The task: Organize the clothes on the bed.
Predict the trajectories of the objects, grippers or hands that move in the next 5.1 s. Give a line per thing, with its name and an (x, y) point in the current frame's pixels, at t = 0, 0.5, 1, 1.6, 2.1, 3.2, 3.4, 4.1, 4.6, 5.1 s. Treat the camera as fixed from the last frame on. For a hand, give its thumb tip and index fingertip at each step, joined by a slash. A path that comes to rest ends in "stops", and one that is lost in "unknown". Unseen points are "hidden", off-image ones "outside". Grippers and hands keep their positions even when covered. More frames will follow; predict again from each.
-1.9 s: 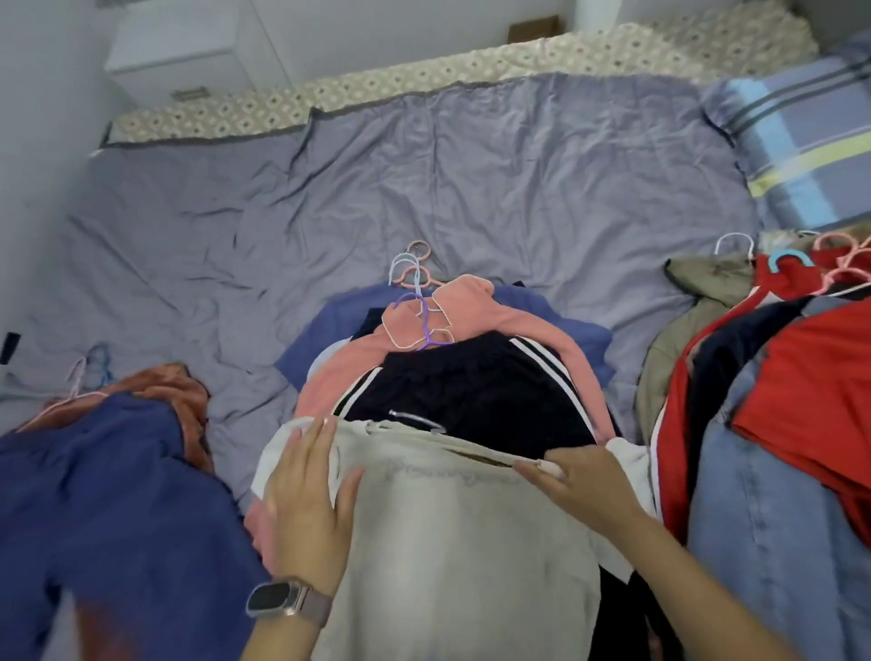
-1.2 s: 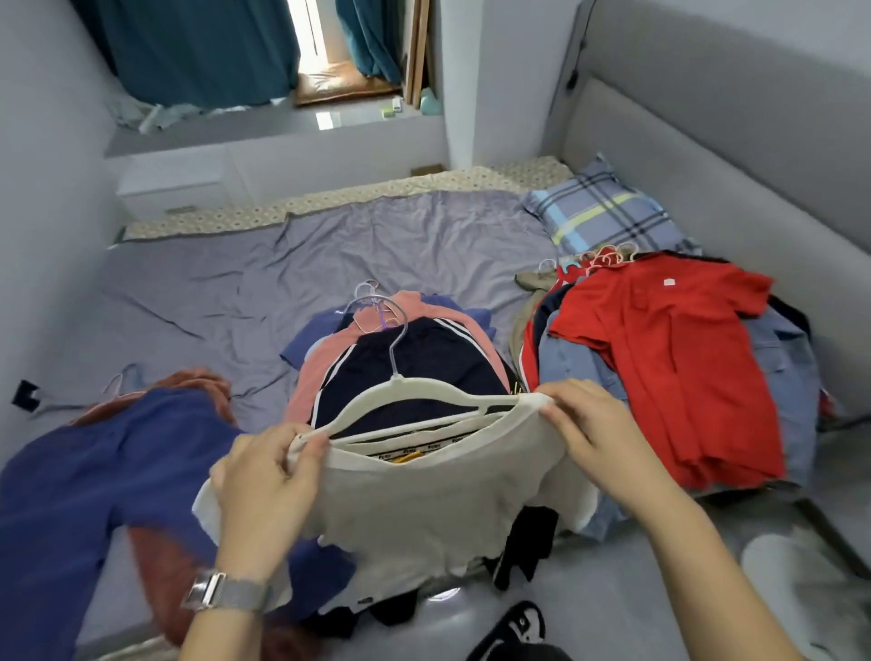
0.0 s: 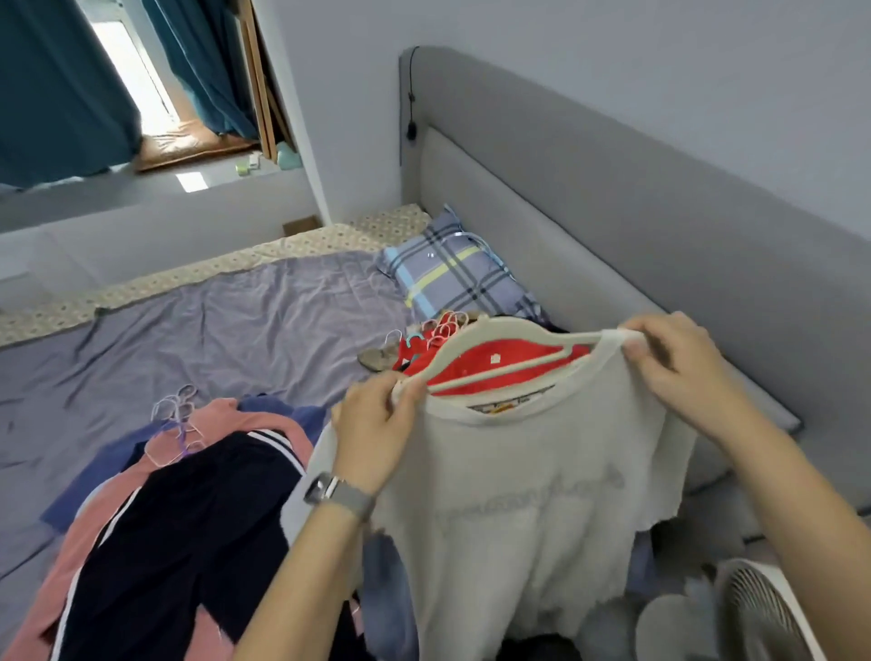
white T-shirt on hanger: (517, 511) (519, 471) (473, 456) stops
dark track pants with white stripes on purple hanger: (191, 545) (191, 545) (191, 545) (173, 577) (180, 628) outside outside outside outside outside
left hand: (416, 376)/(408, 405) (303, 463)/(298, 447) (83, 552)/(75, 537) (64, 559)/(53, 542) outside/(2, 654) unknown
right hand: (624, 335)/(611, 336) (425, 397)/(416, 374) (232, 468)/(228, 449) (149, 505)/(177, 488) (163, 552)/(185, 502) outside outside outside outside (193, 539)/(200, 513)

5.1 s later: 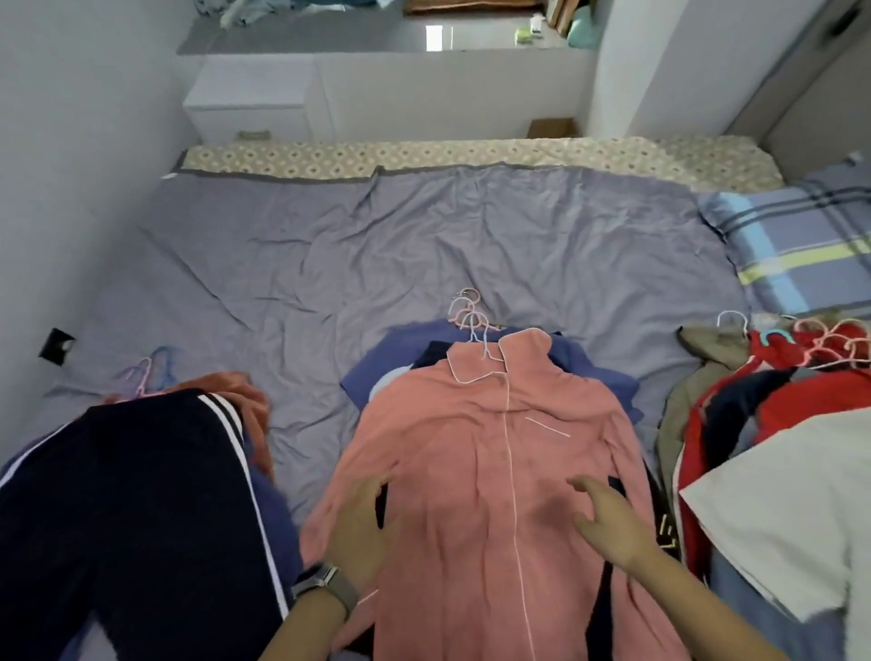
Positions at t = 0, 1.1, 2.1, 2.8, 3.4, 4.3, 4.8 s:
pink pajama shirt on hanger: (497, 511) (534, 574) hidden hidden outside (777, 467) (777, 467)
left hand: (407, 507)/(395, 480) (485, 478)/(485, 469) unknown
right hand: (580, 524)/(571, 485) (607, 475)/(635, 499) unknown

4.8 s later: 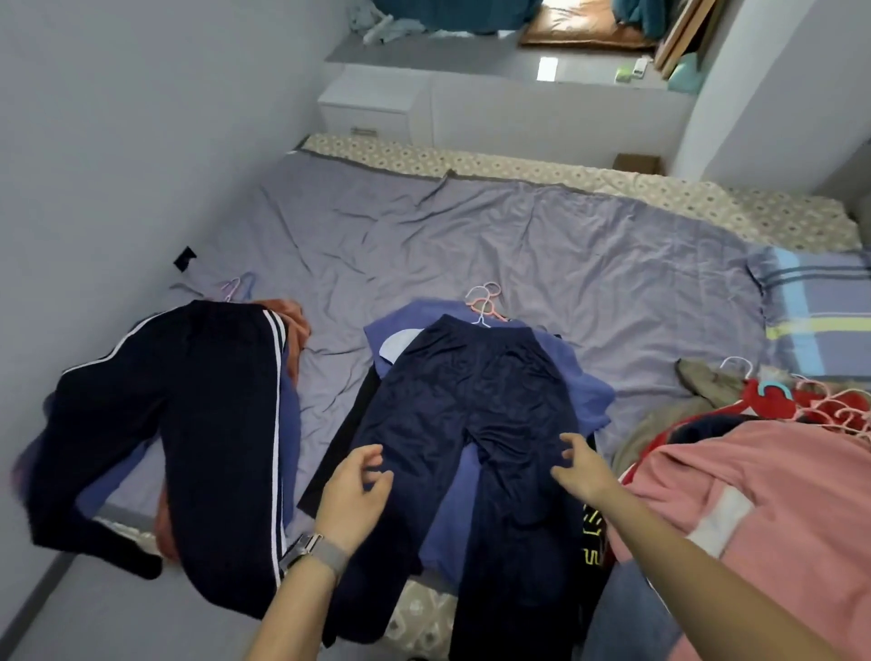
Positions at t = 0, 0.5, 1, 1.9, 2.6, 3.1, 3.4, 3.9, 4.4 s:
navy satin pants on white hanger: (470, 436) (470, 436) (462, 437) (290, 598) (68, 588) (173, 416) (234, 435) (206, 406) (206, 406)
left hand: (387, 474)/(383, 448) (414, 414)/(397, 391) (405, 428)/(396, 404) outside outside outside (66, 309)/(65, 276) (250, 349)/(260, 331) (414, 359)/(415, 342)
right hand: (551, 473)/(562, 442) (540, 408)/(544, 375) (507, 350)/(518, 370) (203, 568)/(228, 564) outside (37, 248)/(73, 263) (177, 319)/(207, 282) (403, 410)/(409, 394) (545, 396)/(549, 381)

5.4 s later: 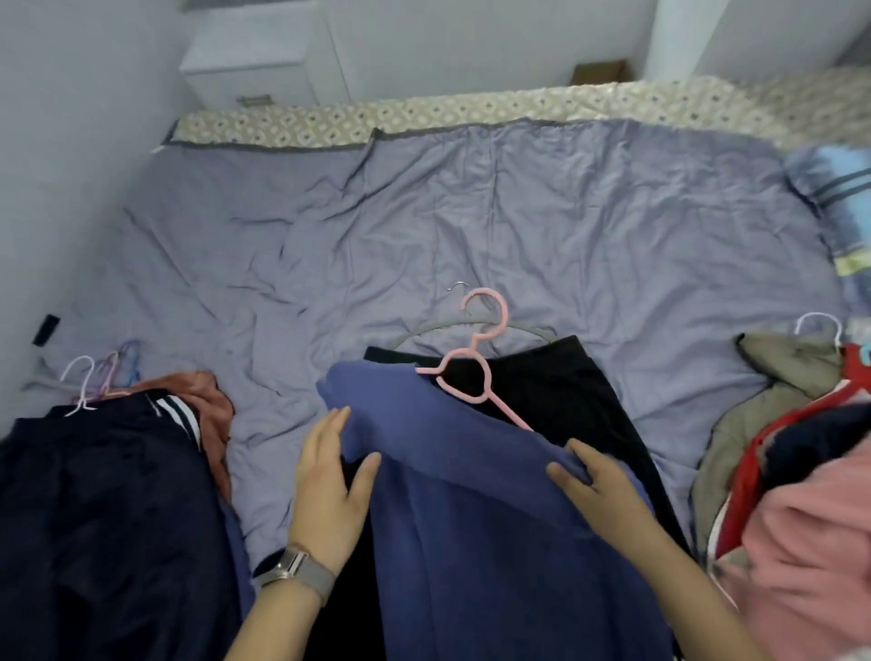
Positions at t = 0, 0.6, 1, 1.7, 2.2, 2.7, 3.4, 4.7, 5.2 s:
blue T-shirt on pink hanger: (497, 532) outside outside hidden outside outside outside stops
black shorts with yellow print on gray hanger: (558, 402) (558, 402) (558, 402) (558, 402) (558, 402) (558, 402) (558, 402) (488, 594) outside

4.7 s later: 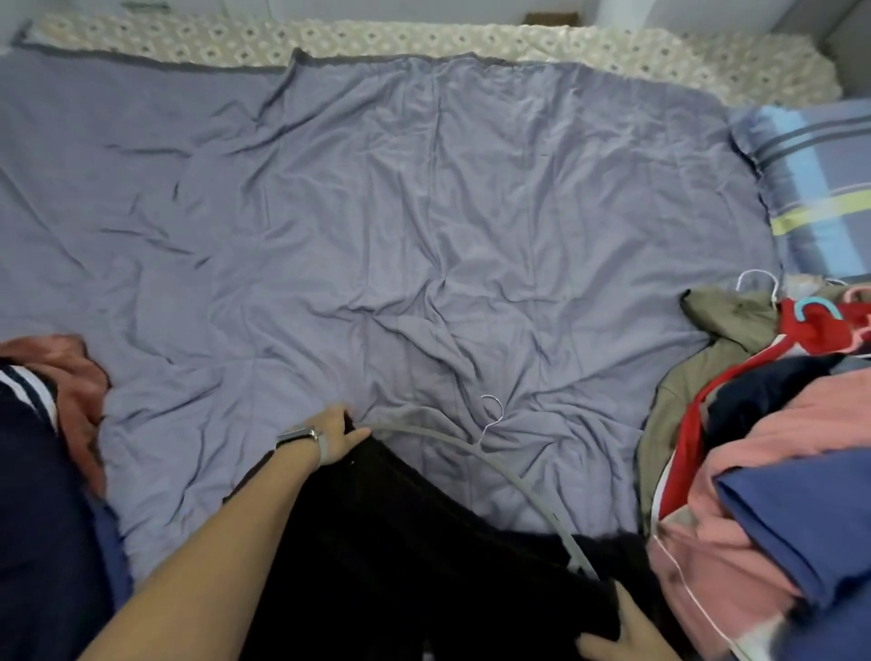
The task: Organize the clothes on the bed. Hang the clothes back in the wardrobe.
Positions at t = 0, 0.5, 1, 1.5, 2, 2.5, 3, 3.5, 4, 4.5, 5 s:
black shorts with yellow print on gray hanger: (422, 579) outside hidden hidden hidden outside (74, 631) stops
left hand: (365, 430)/(347, 420) outside unknown
right hand: (630, 650)/(623, 632) outside unknown

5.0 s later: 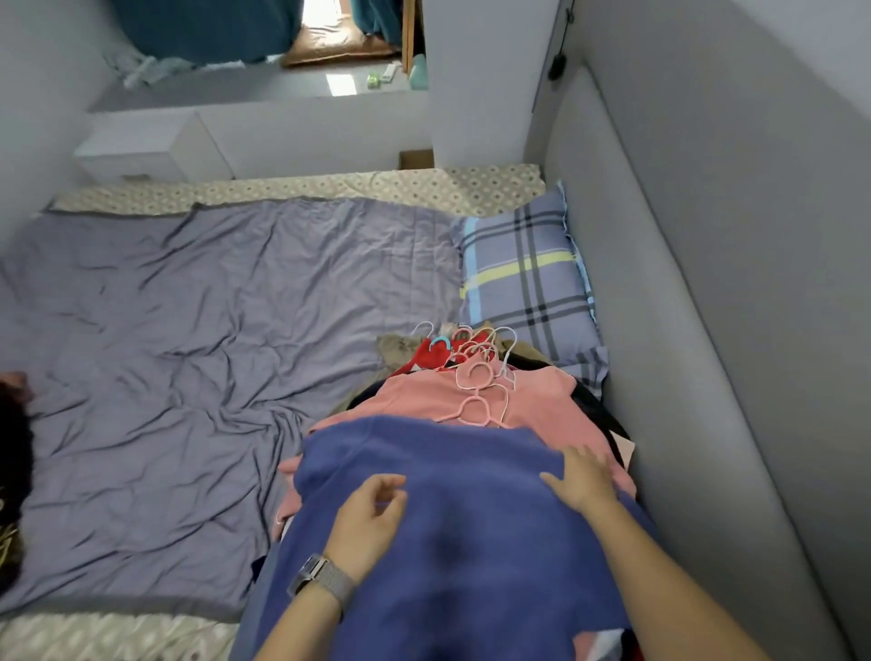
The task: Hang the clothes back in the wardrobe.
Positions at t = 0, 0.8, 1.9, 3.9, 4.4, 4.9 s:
pink pajama shirt on hanger: (476, 402) (506, 471) (429, 512) hidden hidden hidden
blue T-shirt on pink hanger: (463, 545) (369, 557) (341, 579) hidden hidden hidden
left hand: (403, 496)/(409, 485) (414, 465)/(416, 479) (355, 473)/(349, 447) unknown
right hand: (541, 475)/(561, 461) (550, 433)/(567, 426) (371, 528)/(385, 558) unknown

